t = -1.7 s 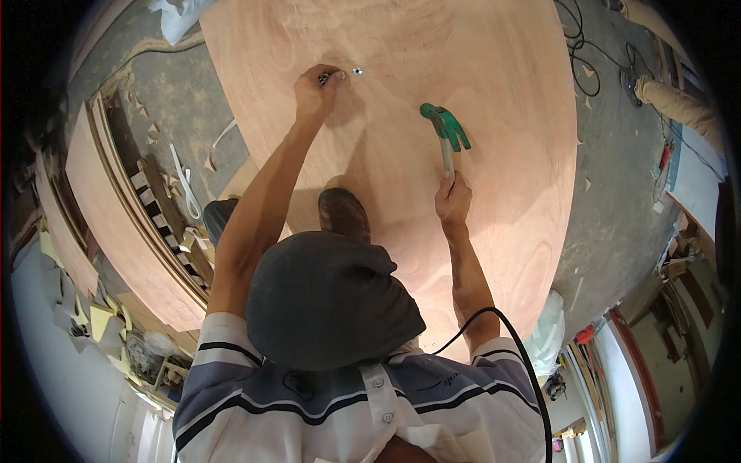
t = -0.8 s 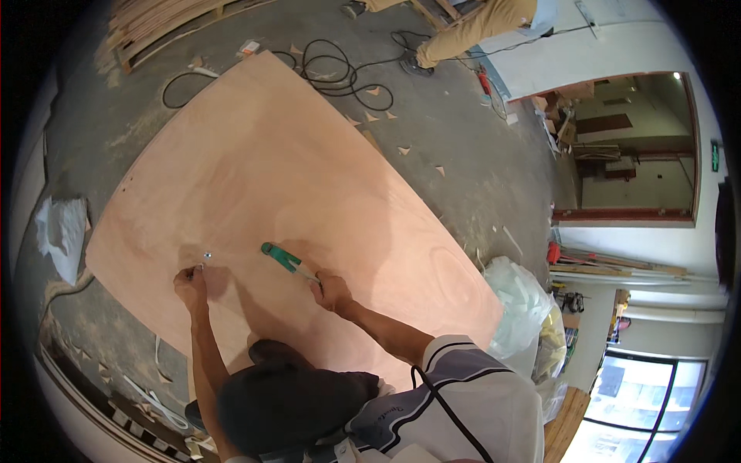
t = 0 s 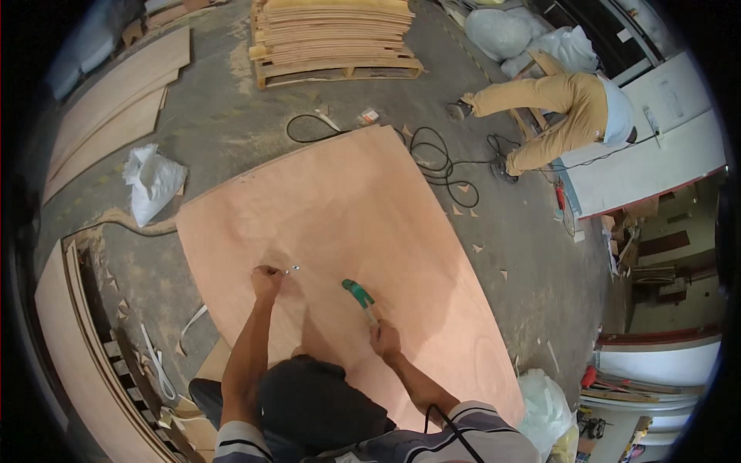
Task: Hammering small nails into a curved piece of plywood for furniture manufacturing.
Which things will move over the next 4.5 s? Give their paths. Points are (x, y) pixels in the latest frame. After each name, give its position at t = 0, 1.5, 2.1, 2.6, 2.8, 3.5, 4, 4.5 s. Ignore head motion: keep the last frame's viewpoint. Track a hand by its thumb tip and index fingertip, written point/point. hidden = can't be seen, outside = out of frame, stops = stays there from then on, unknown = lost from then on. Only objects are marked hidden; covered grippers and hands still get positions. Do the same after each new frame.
green claw hammer: (365, 303) (287, 206) (288, 244) (312, 273) (317, 297) (347, 214) (353, 223) (356, 224)
handful of small metal nails: (272, 272) (211, 348) (209, 357) (211, 349) (214, 353) (235, 278) (240, 177) (244, 169)
left hand: (278, 268)/(275, 269) (197, 340)/(201, 338) (199, 340)/(205, 336) (204, 334)/(207, 333) (204, 336)/(208, 334) (233, 261)/(235, 260) (249, 172)/(251, 174) (253, 165)/(252, 165)
right hand: (373, 323)/(376, 321) (309, 247)/(315, 263) (324, 284)/(329, 293) (326, 300)/(332, 303) (337, 320)/(345, 332) (350, 242)/(354, 254) (355, 249)/(357, 261) (355, 249)/(358, 262)

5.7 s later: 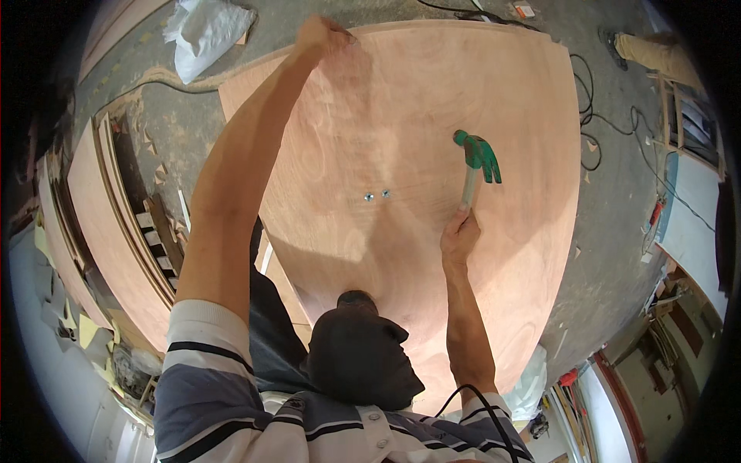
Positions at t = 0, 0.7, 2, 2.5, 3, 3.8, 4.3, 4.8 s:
green claw hammer: (474, 168) (471, 166) outside (369, 46) (413, 53) (459, 119) stops
handful of small metal nails: hidden hidden hidden hidden hidden (313, 140) (307, 129) (312, 45)
left hand: (353, 41)/(345, 39) (316, 141)/(309, 151) (320, 149)/(315, 152) (325, 143)/(321, 144) (327, 142)/(322, 145) (308, 115)/(323, 118) (307, 104)/(321, 101) (330, 40)/(329, 42)
right hand: (461, 204)/(455, 216) (458, 202)/(454, 213) (434, 4)/(430, 33) (397, 76)/(405, 95) (422, 97)/(427, 109) (457, 160)/(469, 168) stops

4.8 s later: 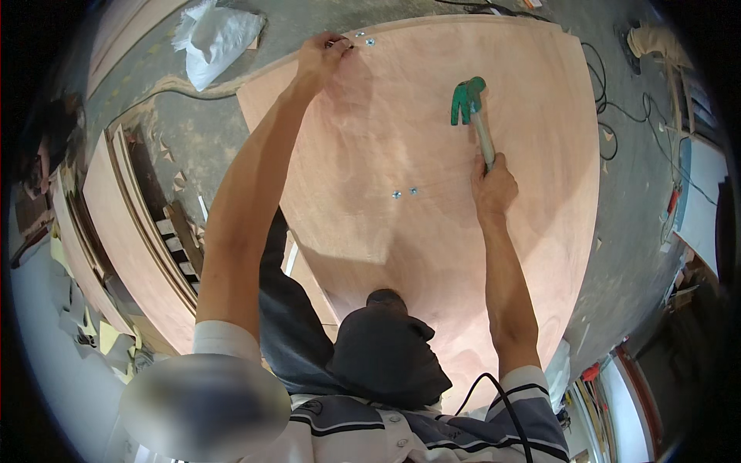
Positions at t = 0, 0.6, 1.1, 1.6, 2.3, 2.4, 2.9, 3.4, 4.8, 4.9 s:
green claw hammer: (476, 116) (475, 116) (475, 115) (480, 115) (383, 49) outside (397, 43) (384, 49) (484, 282) (481, 279)
left hand: (348, 39)/(347, 41) (350, 43)/(350, 44) (350, 42)/(349, 41) (324, 96)/(325, 106) (338, 160)/(334, 162) (335, 163)/(330, 167) (343, 166)/(338, 164) (340, 167)/(334, 163) (316, 150)/(318, 154) (313, 153)/(316, 157)
right hand: (480, 157)/(492, 166) (479, 159)/(492, 167) (480, 158)/(493, 167) (483, 157)/(496, 165) (410, 83)/(419, 109) (422, 33)/(420, 77) (420, 79)/(422, 102) (417, 81)/(422, 80) (480, 310)/(478, 319) (480, 313)/(479, 321)

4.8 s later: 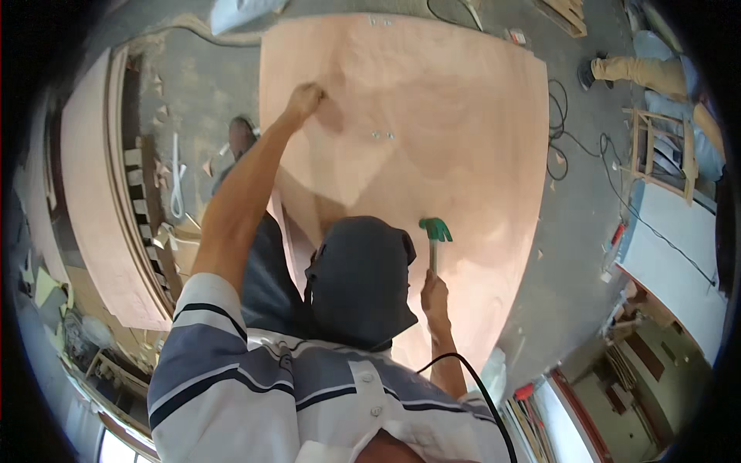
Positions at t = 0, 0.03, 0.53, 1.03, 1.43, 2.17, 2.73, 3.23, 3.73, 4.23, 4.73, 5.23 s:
green claw hammer: (434, 243) (432, 240) (443, 225) (424, 215) (398, 241) (295, 344) (582, 419) (623, 426) (653, 379) (604, 400) stops
handful of small metal nails: hidden hidden (257, 236) (218, 214) (127, 247) (96, 246) (111, 236) (118, 230) (116, 212) (133, 217) (136, 284) (131, 303)
left hand: (315, 93)/(314, 97) (311, 94)/(311, 100) (256, 233)/(259, 222) (214, 187)/(221, 189) (125, 229)/(130, 225) (99, 238)/(103, 238) (119, 229)/(125, 228) (126, 224)/(134, 220) (123, 204)/(128, 203) (143, 211)/(150, 210) (150, 281)/(153, 286) (145, 304)/(151, 307)
right hand: (429, 268)/(426, 280) (429, 270)/(427, 283) (458, 246)/(465, 258) (431, 229)/(433, 228) (389, 265)/(387, 266) (272, 349)/(274, 346) (570, 396)/(555, 398) (623, 395)/(611, 404) (651, 350)/(637, 353) (399, 396)/(382, 380) (309, 404)/(353, 419) (301, 407)/(345, 423)

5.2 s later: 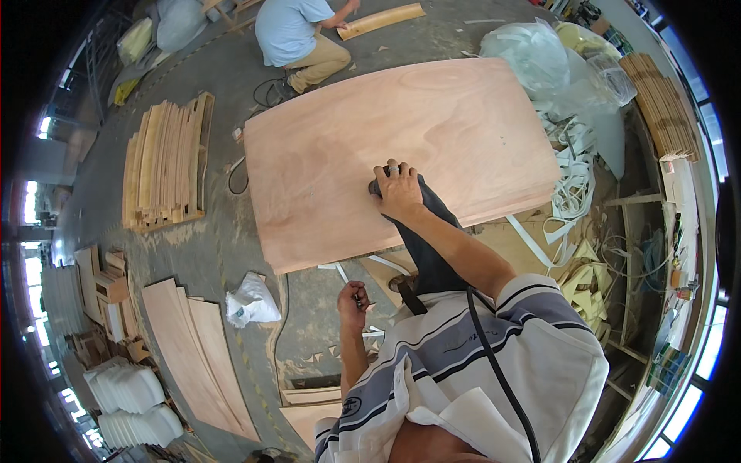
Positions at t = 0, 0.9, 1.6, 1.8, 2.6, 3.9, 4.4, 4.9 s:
handful of small metal nails: (359, 300) (352, 302) (354, 306) (354, 307) (353, 309) (352, 307) (354, 311) (351, 331)
left hand: (357, 288)/(360, 286) (349, 292)/(354, 290) (351, 295)/(354, 293) (351, 297)/(354, 293) (350, 299)/(354, 295) (350, 298)/(355, 295) (345, 298)/(355, 298) (340, 325)/(345, 321)
right hand: (379, 196)/(382, 172) (377, 195)/(381, 173) (376, 197)/(380, 174) (376, 197)/(379, 175) (373, 197)/(377, 176) (370, 196)/(375, 174) (359, 186)/(369, 161) (366, 139)/(372, 124)

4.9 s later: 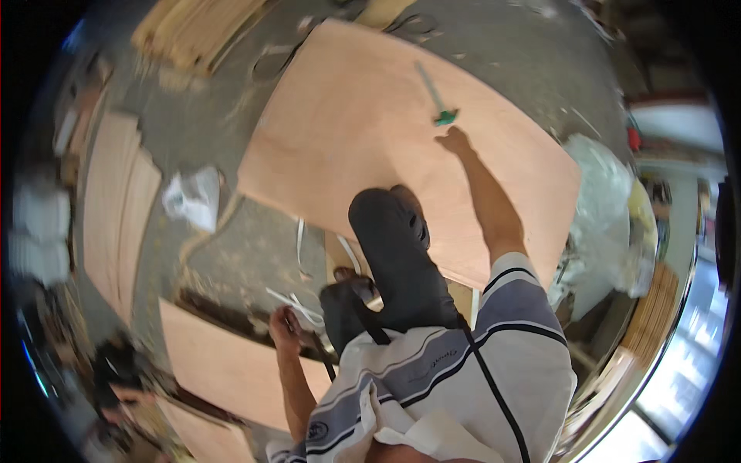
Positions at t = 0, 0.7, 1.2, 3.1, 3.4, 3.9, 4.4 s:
green claw hammer: (435, 98) (423, 95) (400, 126) (300, 254) (303, 263) (247, 278) (178, 266)
handful of small metal nails: (289, 324) (355, 265) (332, 260) hidden hidden (309, 374) (176, 370)
left hand: (282, 312)/(289, 310) (347, 259)/(346, 254) (321, 253)/(322, 246) (335, 371)/(340, 374) (335, 369)/(341, 363) (304, 373)/(300, 364) (170, 367)/(171, 363)
right hand: (435, 140)/(450, 131) (427, 95)/(437, 83) (397, 128)/(401, 124) (360, 200)/(359, 207) (368, 199)/(370, 204) (313, 197)/(325, 202) (245, 203)/(253, 206)

